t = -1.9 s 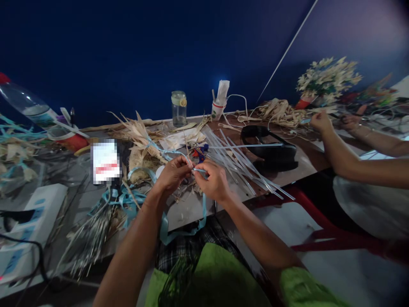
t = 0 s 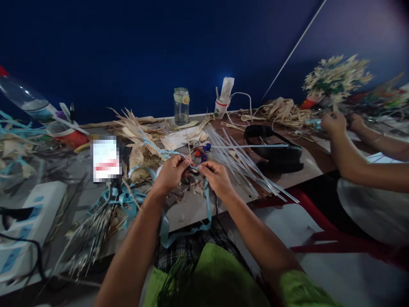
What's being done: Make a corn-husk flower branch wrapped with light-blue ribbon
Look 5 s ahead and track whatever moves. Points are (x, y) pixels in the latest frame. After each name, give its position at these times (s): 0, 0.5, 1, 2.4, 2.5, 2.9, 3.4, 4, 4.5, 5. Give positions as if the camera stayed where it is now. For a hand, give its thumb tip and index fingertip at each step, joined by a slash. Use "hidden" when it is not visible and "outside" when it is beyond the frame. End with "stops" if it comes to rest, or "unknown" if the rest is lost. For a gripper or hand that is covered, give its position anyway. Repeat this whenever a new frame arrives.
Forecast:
left hand: (191, 161)/(192, 165) (192, 162)/(191, 166) (193, 164)/(190, 167) (189, 162)/(186, 168) (189, 162)/(186, 168) (188, 161)/(188, 164) (187, 160)/(186, 165) (184, 163)/(183, 165) stops

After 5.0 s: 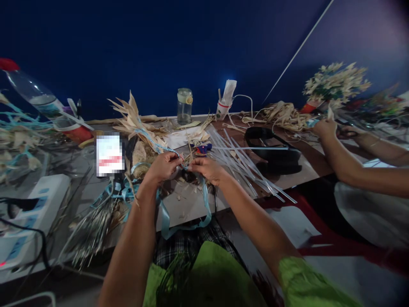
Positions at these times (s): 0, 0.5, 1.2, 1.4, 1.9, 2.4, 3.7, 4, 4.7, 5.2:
corn-husk flower branch: (146, 135) (148, 134) (149, 134) (149, 134) (146, 134) (139, 136) (131, 138) stops
blue hot glue gun: (204, 149) (204, 149) (204, 149) (204, 149) (205, 149) (220, 135) (205, 153) stops
left hand: (184, 161)/(183, 163) (185, 159)/(185, 164) (184, 160)/(183, 166) (184, 160)/(183, 165) (183, 159)/(182, 163) (178, 156)/(178, 162) (172, 151)/(173, 158) stops
right hand: (187, 169)/(190, 169) (191, 162)/(195, 165) (206, 156)/(204, 157) (207, 158)/(210, 162) (197, 157)/(203, 158) (219, 138)/(212, 135) (201, 163)/(199, 168) (199, 164)/(200, 168) (200, 164)/(202, 170) (199, 163)/(204, 171)

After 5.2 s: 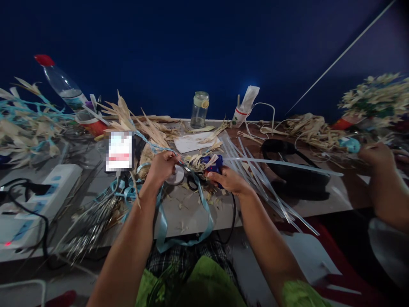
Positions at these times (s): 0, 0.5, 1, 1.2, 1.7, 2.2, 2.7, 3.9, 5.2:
blue hot glue gun: (213, 164) (214, 163) (215, 163) (215, 163) (214, 163) (215, 163) (222, 162) (218, 163) (218, 163)
right hand: (207, 173)/(211, 181) (208, 173)/(208, 179) (209, 173)/(212, 181) (209, 172)/(213, 182) (208, 173)/(213, 182) (208, 173)/(215, 182) (221, 154)/(213, 166) (179, 175)/(187, 161) (187, 165)/(189, 168)

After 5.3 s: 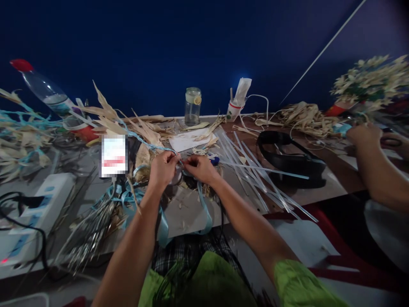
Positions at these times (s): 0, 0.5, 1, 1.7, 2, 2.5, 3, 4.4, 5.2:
corn-husk flower branch: (139, 139) (154, 136) (139, 140) (134, 144) (141, 132) (145, 127) (167, 126) (137, 133) (143, 138)
light-blue ribbon: (204, 205) (205, 207) (206, 201) (200, 203) (206, 202) (209, 203) (211, 202) (194, 207) (193, 210)
black-handled scissors: (189, 178) (189, 178) (189, 178) (189, 178) (189, 178) (189, 178) (189, 178) hidden (198, 179)
right hand: (184, 166)/(184, 168) (186, 166)/(186, 169) (193, 152)/(189, 160) (189, 158)/(192, 167) (193, 153)/(199, 166) (195, 155)/(203, 164) (203, 151)/(202, 159) (188, 176)/(188, 169) (205, 177)/(204, 173)

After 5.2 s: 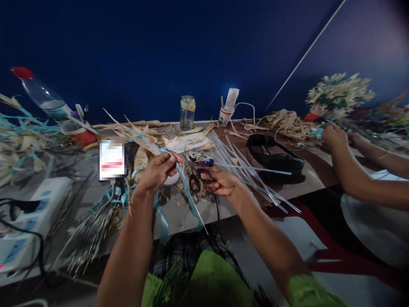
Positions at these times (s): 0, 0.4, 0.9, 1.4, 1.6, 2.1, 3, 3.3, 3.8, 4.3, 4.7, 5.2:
light-blue ribbon: (192, 205) (194, 204) (194, 204) (198, 211) (199, 213) (202, 212) (202, 214) (202, 214) (201, 216) (201, 221) (200, 223) (199, 226)
black-handled scissors: (196, 177) (201, 179) (222, 195) (204, 185) (203, 187) (205, 184) (194, 186) stops
left hand: (177, 158)/(179, 160) (178, 158)/(180, 161) (176, 154)/(176, 157) (177, 156)/(179, 159) (177, 158)/(180, 160) (183, 162)/(180, 158) (184, 160)/(183, 148) (184, 160)/(182, 144) stops
right hand: (202, 175)/(201, 172) (206, 182)/(198, 178) (226, 185)/(210, 196) (210, 179)/(195, 185) (208, 182)/(195, 186) (209, 182)/(197, 185) (194, 188)/(187, 187) (193, 187)/(187, 188) (192, 188)/(188, 189) (192, 184)/(187, 187) stops

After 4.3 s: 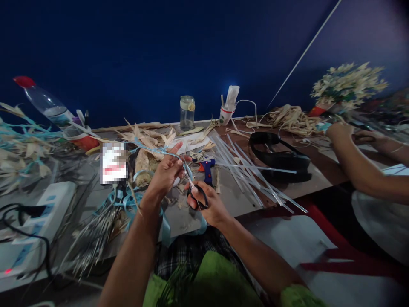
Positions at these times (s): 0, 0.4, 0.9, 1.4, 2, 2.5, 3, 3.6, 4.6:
corn-husk flower branch: (147, 147) (146, 146) (146, 148) (146, 148) (147, 149) (148, 151) (149, 151) (153, 158) (160, 150)
light-blue ribbon: (203, 223) (201, 226) (200, 229) (199, 230) (199, 231) (199, 231) (199, 231) (193, 210) (191, 215)
black-handled scissors: (193, 188) (192, 187) (192, 187) (192, 187) (193, 185) (193, 183) (192, 183) (203, 184) (187, 195)
left hand: (184, 161)/(182, 145) (184, 160)/(181, 144) (185, 159)/(181, 143) (184, 160)/(181, 143) (184, 161)/(183, 146) (182, 159)/(182, 146) (179, 159)/(185, 154) (174, 154)/(183, 157) (195, 176)/(185, 186)
right hand: (192, 187)/(187, 189) (192, 187)/(186, 188) (192, 187)/(186, 189) (193, 186)/(185, 189) (199, 181)/(187, 186) (200, 180)/(186, 185) (198, 179)/(184, 184) (195, 180)/(197, 178) unknown

